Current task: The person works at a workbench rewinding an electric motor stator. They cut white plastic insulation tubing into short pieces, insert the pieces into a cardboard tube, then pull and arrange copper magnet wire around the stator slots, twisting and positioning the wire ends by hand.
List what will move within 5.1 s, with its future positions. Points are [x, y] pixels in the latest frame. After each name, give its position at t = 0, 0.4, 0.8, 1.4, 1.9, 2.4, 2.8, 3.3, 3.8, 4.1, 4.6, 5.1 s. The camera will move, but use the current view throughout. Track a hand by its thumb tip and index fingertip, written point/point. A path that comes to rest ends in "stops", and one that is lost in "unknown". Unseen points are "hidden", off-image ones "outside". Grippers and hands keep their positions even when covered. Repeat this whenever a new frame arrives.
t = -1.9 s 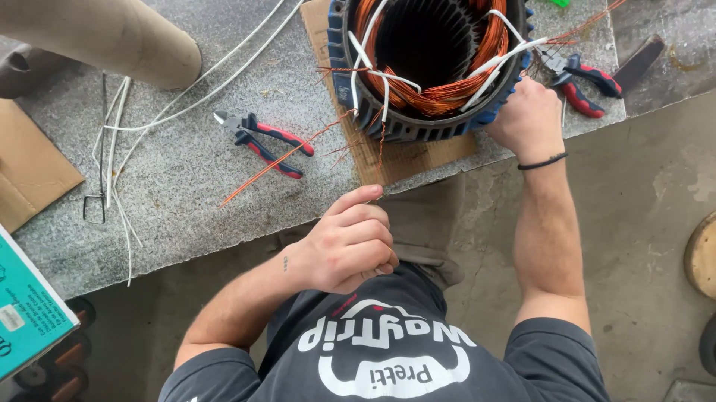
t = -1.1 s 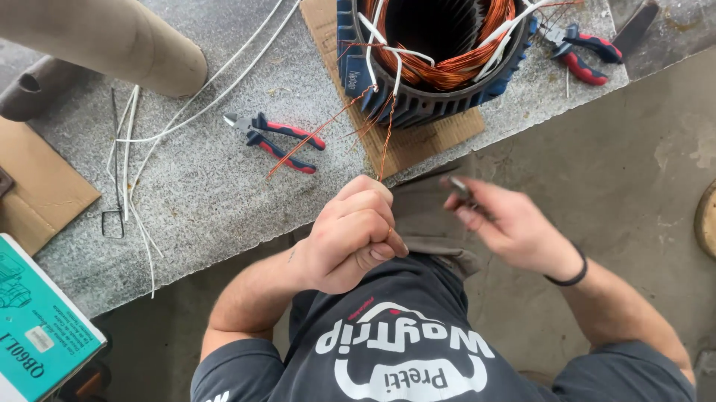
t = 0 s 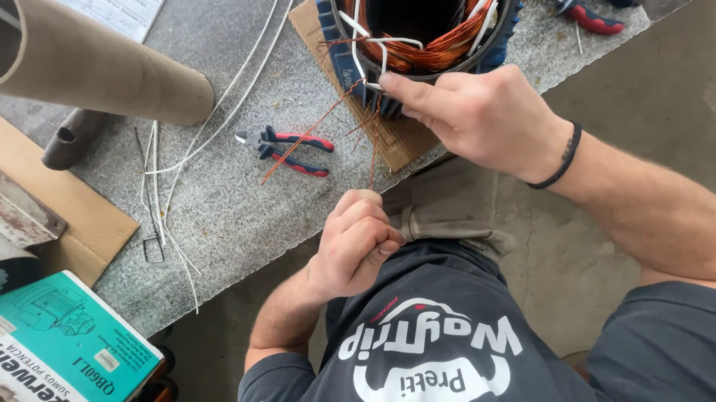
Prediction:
small dark-handled metal pliers: [378, 87] [364, 143] [374, 92] [362, 119] [388, 88] [494, 109] [513, 65] [453, 85] stops
long copper wire lead: [374, 151] [373, 158] [371, 158] [378, 170] [380, 167] [380, 181] [381, 194] [385, 162] [386, 172] [386, 176] [378, 175] [401, 168]
left hand: [403, 243]/[392, 238] [401, 250]/[390, 246] [401, 260]/[384, 253] [408, 261]/[395, 254] [406, 268]/[396, 257] [376, 261]/[383, 260] [377, 272]/[378, 276] [387, 257]/[391, 268] [371, 222]/[378, 216] [371, 225]/[382, 228] [375, 220]/[382, 225] [350, 223]/[354, 232]
right hand: [412, 113]/[383, 79] [417, 166]/[373, 143] [415, 122]/[387, 90] [426, 144]/[383, 120] [439, 116]/[396, 92] [500, 124]/[494, 105] [516, 53]/[520, 47] [384, 220]/[385, 224] [385, 247]/[386, 251] [396, 264]/[394, 270] [392, 264]/[396, 246] [430, 261]/[432, 255]

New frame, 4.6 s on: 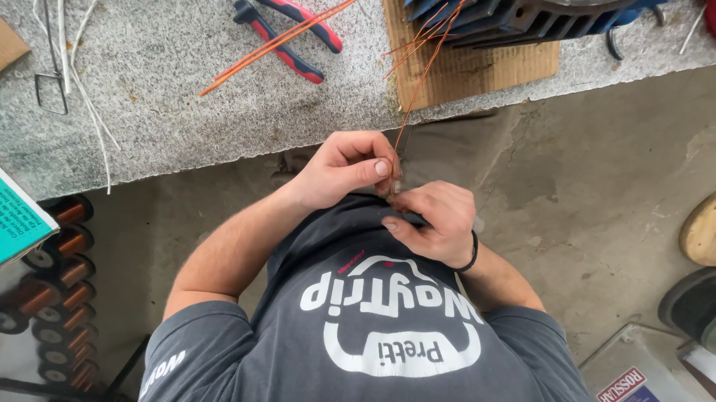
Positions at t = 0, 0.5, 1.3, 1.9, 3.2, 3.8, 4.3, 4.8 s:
long copper wire lead: [409, 109] [438, 111] [423, 115] [419, 109] [448, 122] [417, 132] [392, 141] [418, 142]
left hand: [385, 166]/[389, 173] [354, 158]/[353, 169] [405, 213]/[401, 201] [403, 208]/[406, 196] [410, 254]/[427, 234] [353, 171]/[364, 119] [375, 146]/[383, 156] [380, 168]/[381, 165]
right hand: [382, 220]/[395, 202] [425, 231]/[429, 225] [383, 208]/[383, 213] [406, 205]/[404, 203] [346, 213]/[365, 210] [355, 212]/[363, 210] [434, 196]/[390, 187] [446, 161]/[392, 197]

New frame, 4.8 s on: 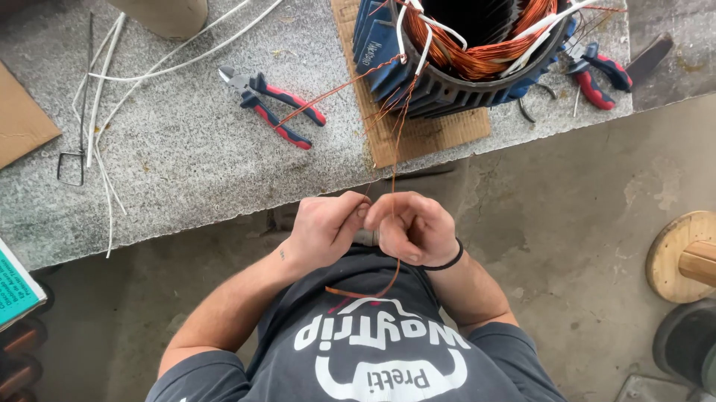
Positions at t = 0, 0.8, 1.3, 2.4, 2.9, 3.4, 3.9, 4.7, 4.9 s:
long copper wire lead: [394, 184] [432, 154] [424, 170] [407, 168] [412, 185] [404, 167] [385, 164] [425, 189] [416, 190]
left hand: [365, 210]/[366, 207] [344, 230]/[355, 241] [420, 272]/[427, 290] [418, 256]/[442, 282] [370, 205]/[377, 225] [402, 297]/[412, 301] [350, 332]/[372, 318] outside outside/[418, 391]
right hand: [417, 195]/[377, 228] [444, 206]/[442, 230] [362, 226]/[362, 234] [375, 296]/[367, 305] [421, 330]/[402, 332] [380, 265]/[388, 259] [353, 260]/[354, 254] [598, 98]/[573, 88] [520, 88]/[555, 70]

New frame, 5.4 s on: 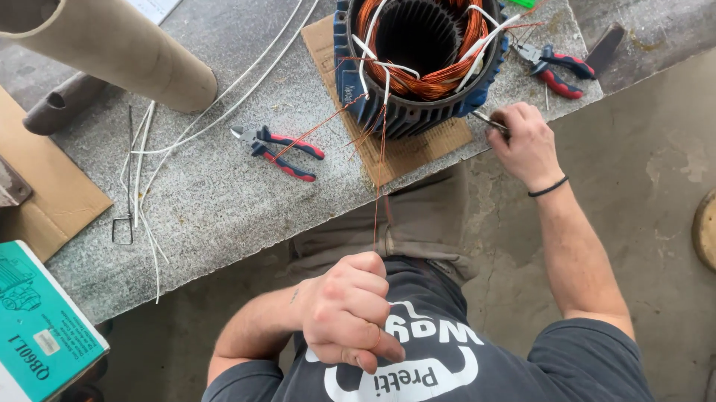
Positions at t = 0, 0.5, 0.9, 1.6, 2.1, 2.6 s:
small dark-handled metal pliers: [490, 122] [404, 111] [403, 103] [403, 103] [410, 102] [410, 107]
left hand: [374, 375]/[397, 355] [391, 345]/[367, 335] [371, 350]/[355, 340] [365, 349]/[348, 339] [360, 354]/[346, 348] [350, 349]/[354, 347]
right hand: [494, 128]/[499, 119] [412, 121]/[427, 115] [402, 135]/[424, 138] [408, 127]/[436, 135] [408, 129]/[436, 137] [404, 134]/[432, 143]

